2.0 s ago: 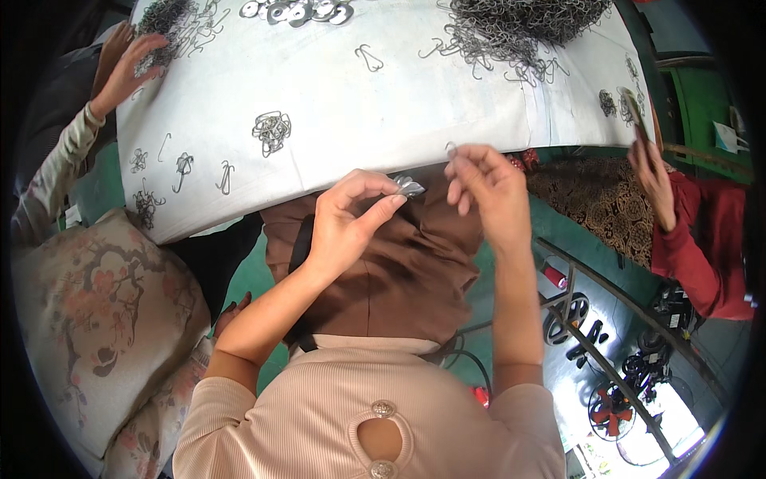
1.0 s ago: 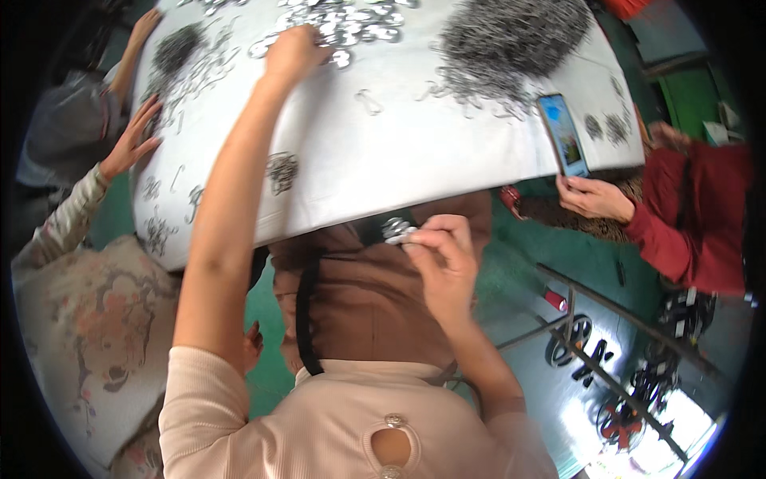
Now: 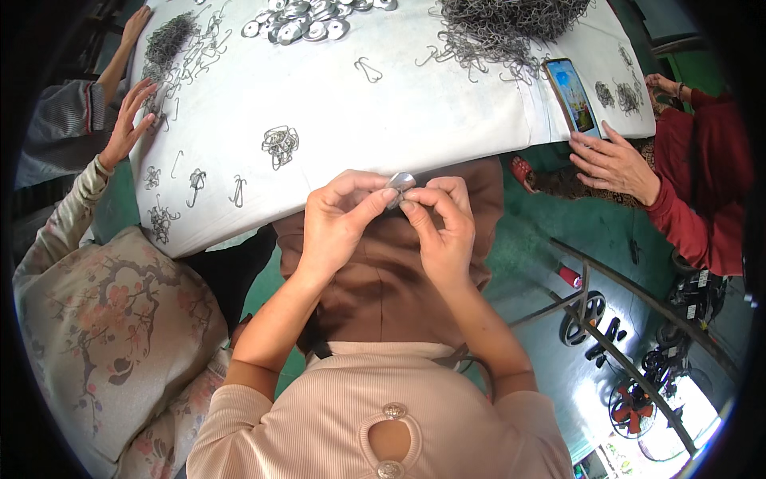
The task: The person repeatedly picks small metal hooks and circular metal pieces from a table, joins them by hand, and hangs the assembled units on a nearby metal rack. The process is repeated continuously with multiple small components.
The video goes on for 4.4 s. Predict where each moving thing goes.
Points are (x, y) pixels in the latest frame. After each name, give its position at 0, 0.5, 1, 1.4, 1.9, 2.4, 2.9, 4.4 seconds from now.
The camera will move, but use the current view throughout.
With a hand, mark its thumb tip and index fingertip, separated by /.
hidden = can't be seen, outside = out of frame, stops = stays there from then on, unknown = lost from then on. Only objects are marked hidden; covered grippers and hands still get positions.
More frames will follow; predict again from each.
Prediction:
small wire hook: hidden hidden (406, 64) (415, 195) hidden hidden hidden hidden
round metal disc: hidden hidden hidden hidden hidden (330, 24) (361, 79) hidden
left hand: (387, 192)/(389, 184) (393, 210)/(393, 197) (395, 219)/(394, 208) (392, 206)/(388, 196) (357, 117)/(360, 106) (335, 35)/(333, 20) (354, 88)/(349, 87) (391, 213)/(393, 204)
right hand: (403, 203)/(409, 198) (445, 121)/(446, 113) (415, 70)/(418, 62) (422, 188)/(423, 184) (415, 207)/(418, 197) (400, 212)/(403, 205) (405, 201)/(404, 196) (394, 81)/(409, 79)

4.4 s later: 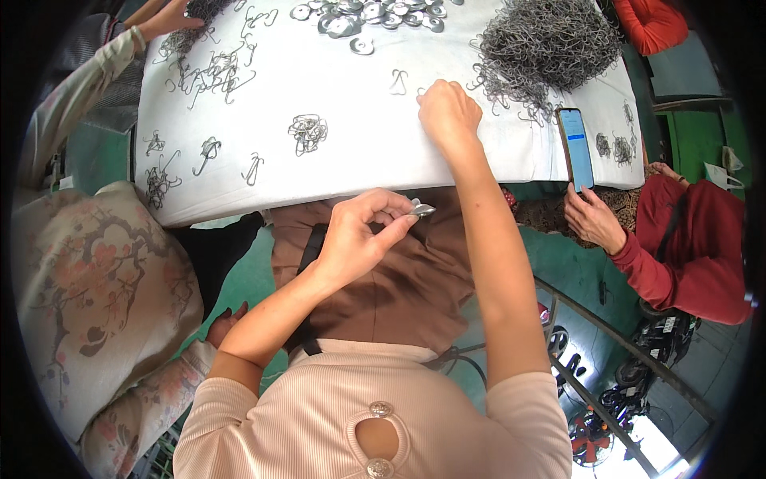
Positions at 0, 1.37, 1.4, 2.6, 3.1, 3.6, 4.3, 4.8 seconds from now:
chain of metal discs and hooks: (420, 210) (420, 209) (419, 209) (408, 213) (409, 210) (412, 204) (440, 243) (442, 227)
round metal disc: (361, 46) (379, 68) (388, 87) hidden hidden hidden hidden hidden
small wire hook: (402, 81) hidden hidden (385, 85) (438, 165) (428, 201) hidden hidden
round metal disc: hidden hidden hidden hidden hidden hidden (321, 2) (420, 133)
left hand: (406, 219)/(408, 212) (378, 70)/(375, 66) (383, 80)/(379, 79) (399, 221)/(412, 199) (395, 219)/(408, 197) (405, 218)/(413, 193) (342, 14)/(335, 2) (423, 138)/(425, 120)
right hand: (422, 98)/(435, 99) (434, 226)/(440, 222) (433, 226)/(438, 222) (394, 79)/(396, 75) (438, 171)/(437, 167) (421, 211)/(428, 209) (423, 238)/(435, 245) (423, 225)/(432, 232)

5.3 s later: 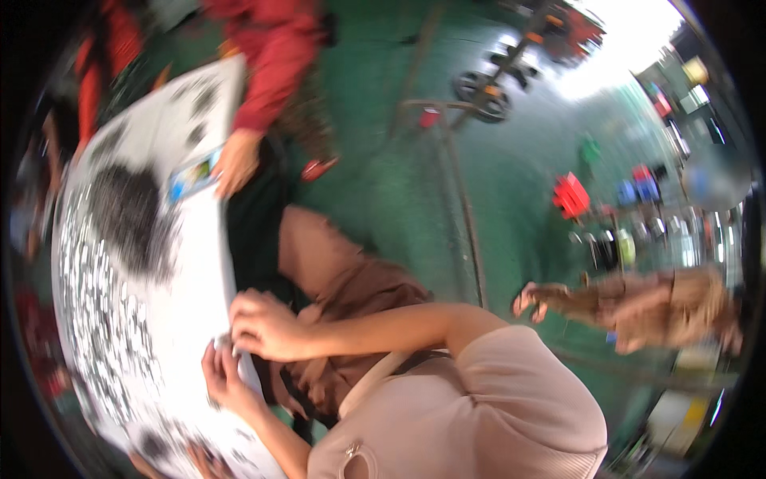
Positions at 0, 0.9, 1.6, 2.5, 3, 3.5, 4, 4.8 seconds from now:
chain of metal discs and hooks: (227, 344) (247, 349) (242, 351) (235, 359) (232, 358) (218, 351) (211, 363) (216, 356)
small wire hook: hidden (185, 342) (208, 353) hidden hidden hidden hidden hidden
round metal disc: hidden hidden hidden (153, 373) (208, 357) (212, 352) hidden hidden
left hand: (224, 349)/(212, 339) (254, 356)/(243, 350) (249, 360)/(241, 358) (160, 372)/(157, 376) (211, 363)/(211, 361) (221, 360)/(217, 358) (200, 378)/(194, 374) (155, 435)/(139, 416)
right hand: (241, 342)/(245, 337) (193, 336)/(191, 327) (218, 344)/(220, 342) (241, 352)/(236, 349) (236, 355)/(231, 350) (230, 350)/(226, 346) (235, 305)/(231, 302) (271, 323)/(267, 321)

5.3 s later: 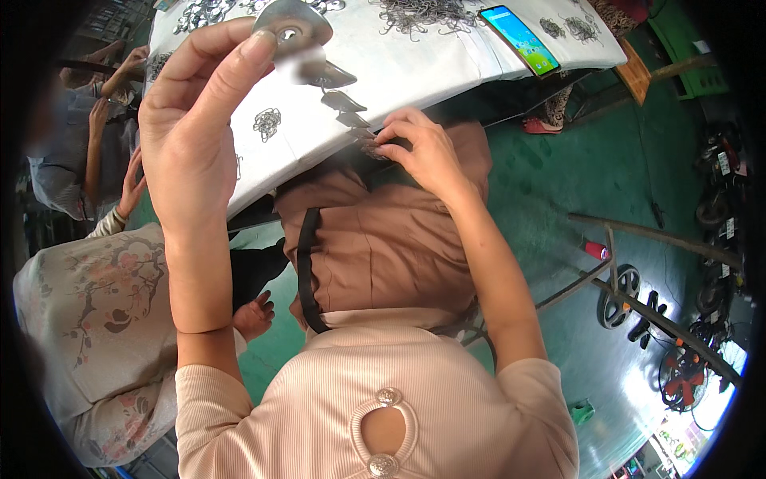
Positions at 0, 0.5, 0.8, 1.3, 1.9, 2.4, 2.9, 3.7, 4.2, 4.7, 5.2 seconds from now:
chain of metal discs and hooks: (343, 105) (343, 111) (335, 108) (371, 151) (376, 152) (379, 145) (376, 139) (363, 141) (352, 137) (356, 135) (351, 143)
small wire hook: hidden hidden hidden hidden (262, 80) (303, 66) (373, 120) hidden hidden hidden hidden
round metal disc: hidden hidden hidden hidden (258, 34) (258, 34) (263, 34) (270, 35) (287, 58) (316, 101) hidden
left hand: (249, 54)/(264, 27) (277, 66)/(281, 48) (309, 106)/(310, 93) (362, 163)/(361, 156) (368, 164)/(367, 156) (371, 154)/(370, 147) (368, 154)/(365, 147) (282, 47)/(277, 43) (339, 137)/(353, 114) (339, 139)/(342, 119) (343, 152)/(348, 133)
right hand: (382, 153)/(384, 141) (369, 145)/(375, 124) (393, 146)/(394, 125) (403, 33)/(421, 28) (307, 61)/(309, 60) (320, 72)/(325, 71) (387, 130)/(386, 128) (373, 151)/(377, 142) (359, 147)/(364, 141) (363, 151)/(369, 144) (367, 30)/(377, 27)

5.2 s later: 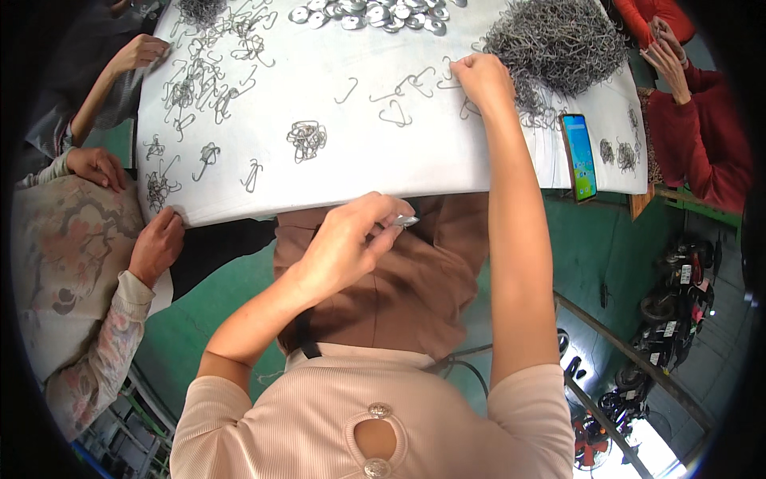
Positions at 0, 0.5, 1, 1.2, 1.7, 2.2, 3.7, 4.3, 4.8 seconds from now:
chain of metal discs and hooks: (405, 222) (403, 212) (411, 218) (404, 211) (392, 215) (391, 213) (397, 215) stops
small wire hook: (451, 67) (423, 168) (419, 205) hidden hidden hidden hidden hidden hidden
round metal disc: hidden hidden hidden hidden (362, 18) (393, 160) hidden hidden hidden
left hand: (392, 226)/(406, 210) (391, 221)/(394, 200) (403, 228)/(403, 209) (370, 84)/(374, 72) (359, 25)/(356, 20) (379, 164)/(378, 156) (385, 225)/(382, 213) (368, 76)/(364, 63) (371, 44)/(358, 42)
right hand: (450, 70)/(458, 69) (431, 174)/(431, 170) (419, 216)/(423, 212) (414, 224)/(422, 220) (398, 228)/(403, 222) (398, 224)/(405, 220) (421, 215)/(421, 210) (409, 230)/(418, 226) (407, 235)/(412, 231)

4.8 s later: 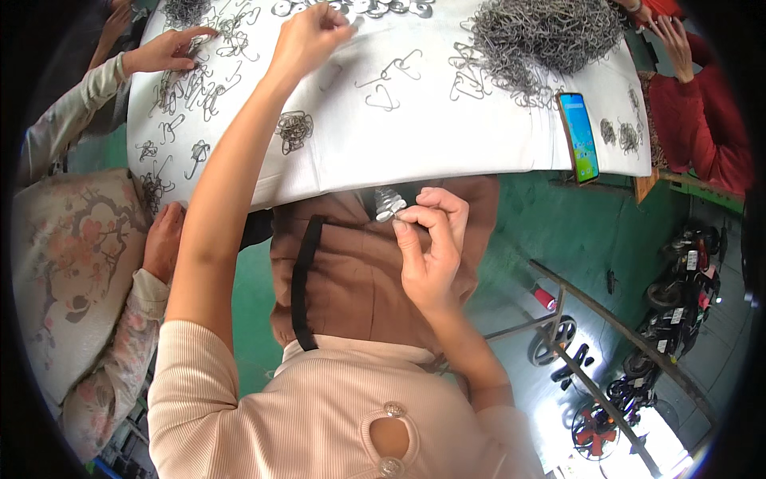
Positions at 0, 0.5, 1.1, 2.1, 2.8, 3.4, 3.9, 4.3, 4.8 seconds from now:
chain of metal discs and hooks: (388, 204) (391, 201) (392, 196) (387, 196) (399, 190) (393, 198) (393, 191) stops
round metal disc: (339, 20) (393, 191) hidden hidden hidden hidden hidden hidden hidden
small wire hook: hidden hidden hidden (422, 166) (412, 191) hidden hidden hidden hidden
round metal disc: hidden hidden hidden hidden hidden outside (375, 127) (392, 176) hidden
left hand: (352, 30)/(340, 30) (381, 200)/(379, 189) (379, 209)/(375, 201) (375, 210)/(371, 200) (376, 194)/(378, 186) (360, 2)/(350, 4) (372, 133)/(368, 133) (385, 185)/(388, 181) (383, 204)/(382, 191)
right hand: (395, 221)/(401, 217) (399, 210)/(406, 203) (449, 125)/(454, 122) (426, 171)/(425, 168) (405, 199)/(413, 194) (398, 211)/(406, 209) (398, 199)/(408, 196) (394, 198)/(402, 194) (430, 85)/(429, 78)

